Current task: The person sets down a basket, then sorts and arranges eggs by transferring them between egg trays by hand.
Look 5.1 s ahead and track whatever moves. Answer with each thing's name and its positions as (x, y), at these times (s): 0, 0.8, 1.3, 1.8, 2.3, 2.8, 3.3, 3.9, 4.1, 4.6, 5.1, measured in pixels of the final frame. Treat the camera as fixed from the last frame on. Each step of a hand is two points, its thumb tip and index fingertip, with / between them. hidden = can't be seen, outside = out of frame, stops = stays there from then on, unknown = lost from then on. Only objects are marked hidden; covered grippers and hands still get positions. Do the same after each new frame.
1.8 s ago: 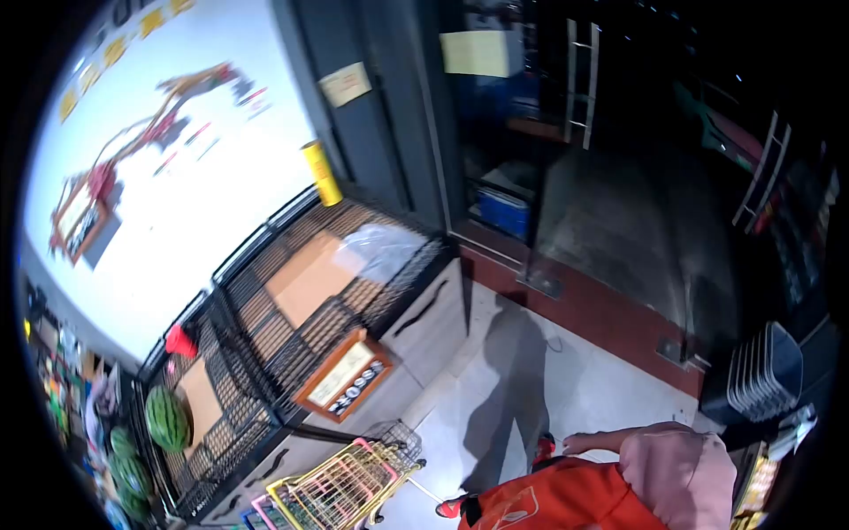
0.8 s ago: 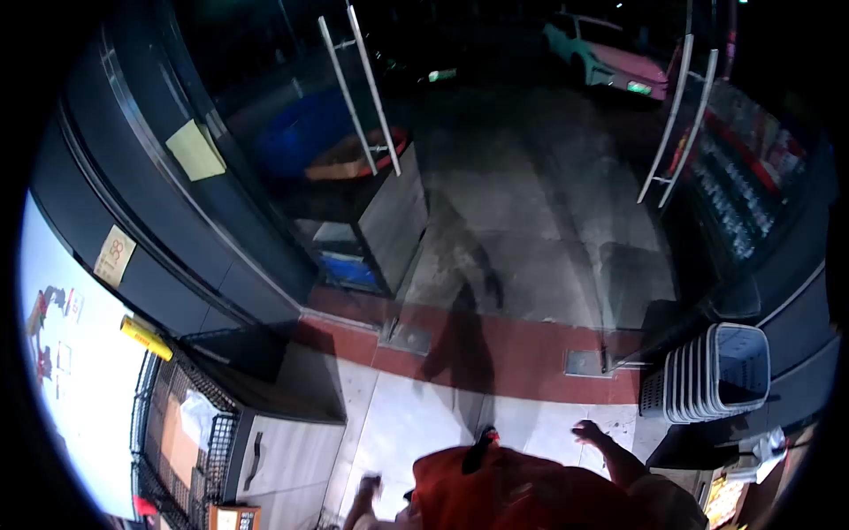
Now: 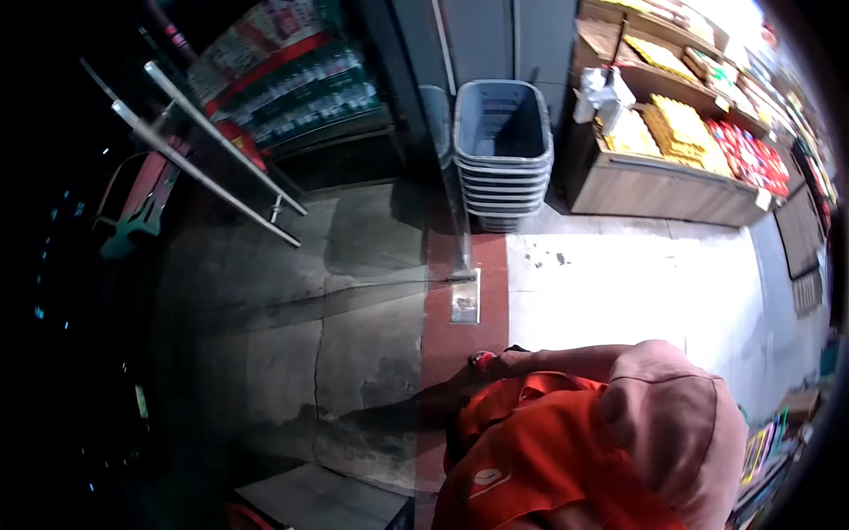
stack of gray shopping baskets: (503, 143) (503, 143) (503, 143) (495, 140) (512, 144) (536, 155) (549, 148) (544, 172) (557, 180) (597, 213) (626, 215)
left hand: (431, 443)/(434, 443) (561, 282)/(554, 274) (547, 176)/(540, 148) (534, 180)/(528, 169) (574, 174)/(565, 169) (609, 172)/(600, 170) (588, 160)/(574, 154) (563, 209)/(548, 215) (586, 220)/(570, 232) (631, 253)/(620, 263) (669, 253)/(661, 263)
right hand: (494, 378)/(490, 372) (639, 387)/(639, 389) (665, 321)/(666, 326) (662, 255)/(663, 263) (703, 224)/(704, 228) (697, 222)/(696, 226) (627, 158)/(615, 145) (617, 179)/(610, 177) (631, 182)/(626, 180) (667, 209)/(663, 205) (690, 208)/(687, 205)

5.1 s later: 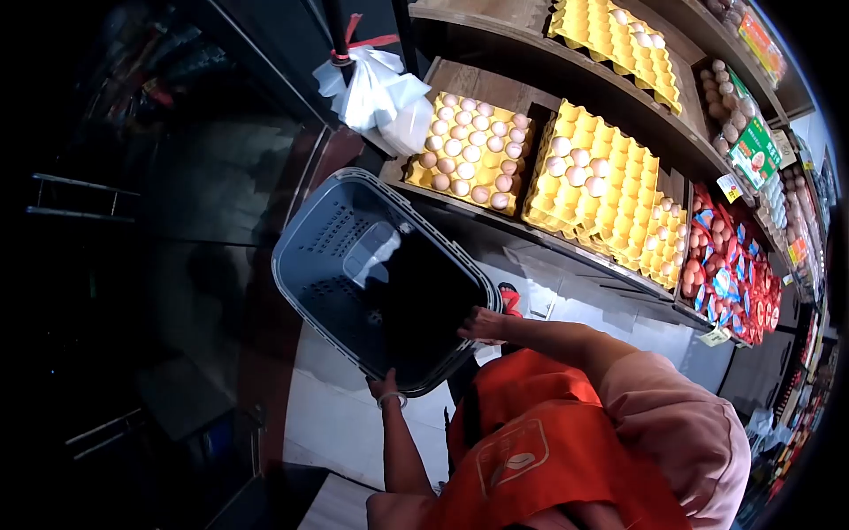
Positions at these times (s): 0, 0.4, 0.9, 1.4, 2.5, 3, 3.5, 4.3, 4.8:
stack of gray shopping baskets: (382, 281) (416, 299) (436, 300) (445, 292) (432, 294) stops
pale brown egg: (596, 187) (596, 187) (596, 187) (596, 187) (596, 187) (591, 179) (600, 146) (494, 109) (501, 114)
pale brown egg: (556, 166) (556, 166) (556, 166) (556, 166) (556, 166) (554, 162) (556, 164) (454, 145) (418, 172)
left hand: (392, 367)/(375, 370) (437, 376)/(419, 375) (463, 374)/(448, 376) (474, 366)/(458, 376) (586, 241)/(570, 220) (562, 173)/(560, 155) (564, 172)/(547, 154) (468, 150)/(447, 148) (426, 168)/(409, 173)
right hand: (475, 335)/(465, 329) (519, 324)/(511, 319) (537, 328)/(532, 321) (551, 317)/(540, 310) (616, 205)/(612, 177) (602, 191)/(593, 173) (606, 143)/(595, 134) (494, 104)/(495, 102) (564, 151)/(550, 136)

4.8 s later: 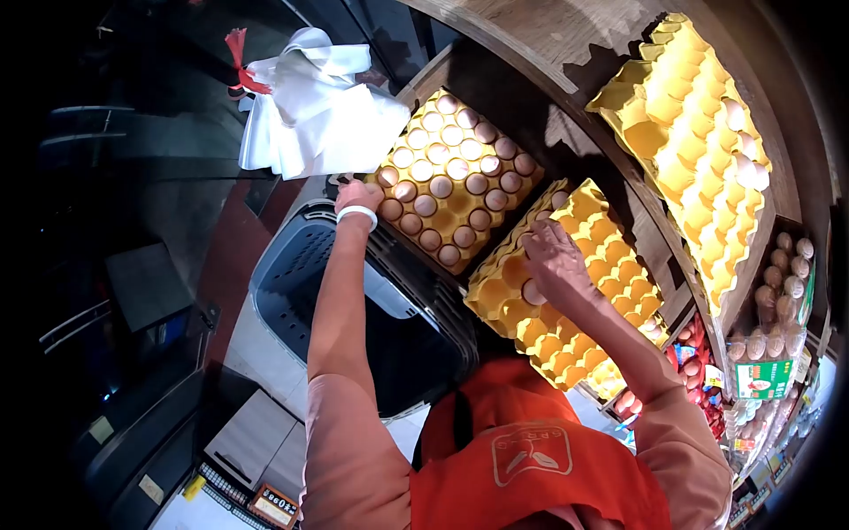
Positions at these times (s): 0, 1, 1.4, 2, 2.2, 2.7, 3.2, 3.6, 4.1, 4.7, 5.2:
pale brown egg: (533, 241) (454, 171) (444, 189) hidden hidden hidden hidden hidden hidden hidden hidden
pale brown egg: (535, 291) (526, 292) (528, 297) (440, 219) (440, 216) (439, 219) hidden hidden hidden hidden hidden
pale cream egg: (556, 269) (556, 269) (556, 269) (556, 269) (556, 269) (556, 269) (557, 268) (538, 250) (623, 386) (588, 359) (504, 306)
light brown egg: (575, 291) (575, 291) (575, 291) (575, 291) (575, 291) (575, 291) (577, 293) (554, 264) (629, 385) (634, 388) (593, 327)
left hand: (377, 192)/(361, 189) (535, 305)/(540, 279) (541, 307)/(543, 282) (446, 224)/(438, 209) (446, 220)/(439, 211) (442, 233)/(437, 216) (568, 289)/(583, 274) (563, 269)/(561, 256) (630, 402)/(642, 387) (603, 377)/(605, 360) (521, 323)/(511, 309)
right hand: (534, 261)/(527, 234) (464, 201)/(457, 190) (458, 211)/(452, 196) (628, 310)/(636, 296) (649, 343)/(655, 335) (607, 389)/(619, 380) (590, 333)/(599, 315) (569, 296)/(577, 281) (630, 392)/(642, 384) (640, 405)/(652, 395) (603, 362)/(616, 340)

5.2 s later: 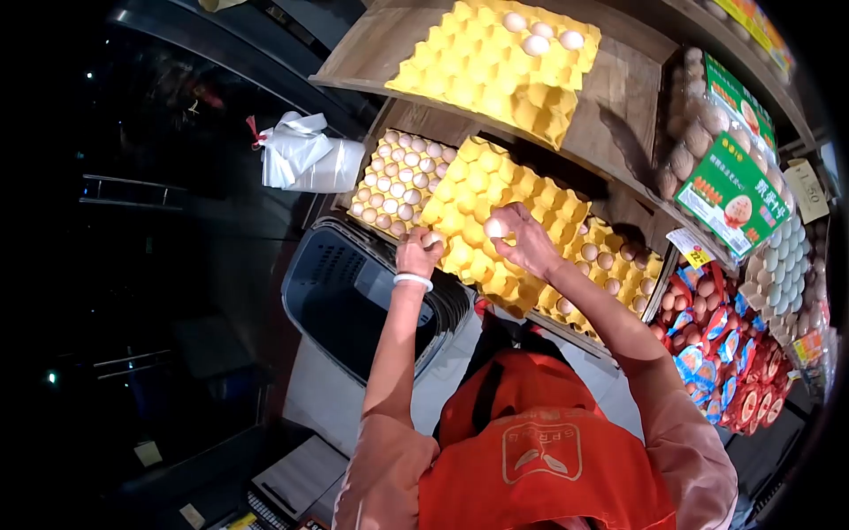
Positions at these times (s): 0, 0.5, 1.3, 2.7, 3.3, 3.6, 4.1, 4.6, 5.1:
yellow egg tray: (501, 223) (501, 223) (501, 223) (587, 262) (609, 295) (590, 278) (582, 271) (574, 269) (571, 270)
pale cream egg: (432, 240) (416, 226) (423, 234) (507, 279) (529, 291) (506, 285) (432, 244) (421, 225) (422, 220)
light brown egg: (497, 228) (498, 119) (454, 213) (530, 258) (548, 270) (522, 263) (530, 238) (521, 237) (510, 243)
left hand: (438, 242)/(427, 233) (418, 228)/(409, 214) (426, 234)/(415, 224) (515, 285)/(494, 264) (540, 303)/(526, 284) (514, 297)/(502, 281) (439, 249)/(425, 235) (440, 246)/(429, 231) (441, 239)/(432, 224)
right hand: (498, 240)/(497, 216) (498, 132)/(497, 102) (455, 224)/(450, 205) (636, 291)/(632, 288) (657, 340)/(647, 335) (643, 324)/(634, 317) (636, 317)/(627, 312) stops

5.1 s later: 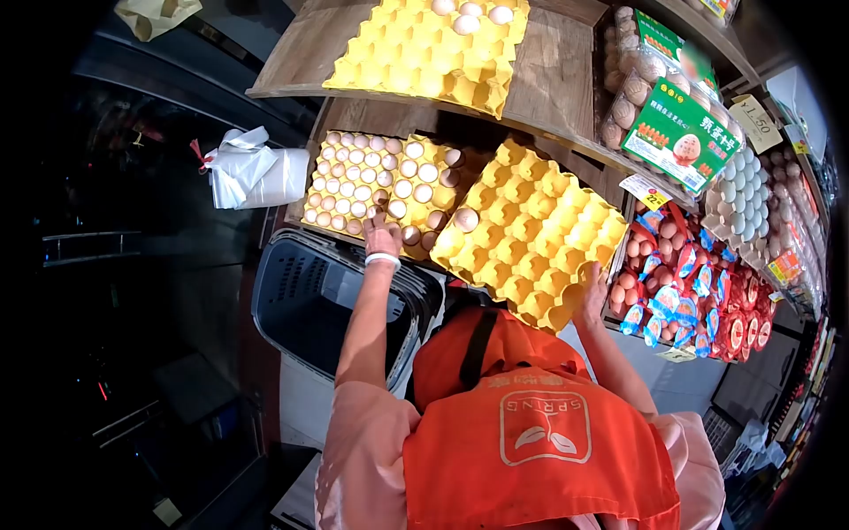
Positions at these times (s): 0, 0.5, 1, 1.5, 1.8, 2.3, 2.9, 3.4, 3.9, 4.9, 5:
yellow egg tray: (531, 233) (552, 237) (547, 237) (567, 249) (563, 250) (527, 258) (388, 289) (358, 214) outside (435, 32) (436, 41)
light brown egg: (466, 219) (478, 238) (472, 246) (411, 211) (412, 204) (415, 214) stops
left hand: (397, 227)/(386, 215) (487, 251)/(481, 227) (477, 248)/(465, 237) (419, 208)/(402, 199) (420, 218)/(410, 201) (377, 291)/(437, 272) (370, 384)/(345, 350) (272, 370)/(280, 322) (298, 327)/(298, 317) (350, 293)/(346, 289) (348, 291)/(343, 289)
right hand: (600, 264)/(591, 262) (608, 266)/(600, 262) (613, 264)/(605, 260) (612, 288)/(621, 279) (624, 272)/(607, 269) (576, 239)/(558, 242) (510, 275)/(505, 255) (527, 189)/(503, 161) outside (507, 65)/(512, 74) (512, 81)/(548, 68)

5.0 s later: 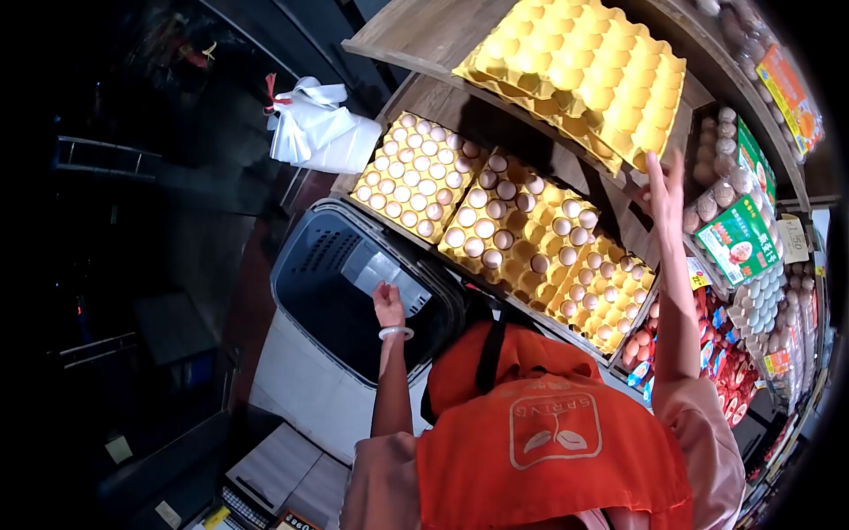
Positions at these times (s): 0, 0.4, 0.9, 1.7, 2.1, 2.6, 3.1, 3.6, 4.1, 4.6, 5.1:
light brown egg: (486, 228) (486, 228) (486, 228) (486, 228) (486, 228) (483, 224) (474, 205) (595, 229) (606, 244) hidden hidden
left hand: (393, 285)/(384, 281) (394, 235)/(363, 231) (391, 237)/(365, 228) stops
right hand: (650, 156)/(670, 151) (480, 218)/(479, 203) (421, 188)/(424, 180) (419, 184)/(421, 177) (482, 209)/(482, 202) (485, 236)/(481, 217) (480, 208)/(478, 191) (597, 231)/(601, 222) (606, 250)/(612, 236) (601, 230)/(608, 216) (507, 246)/(503, 234)

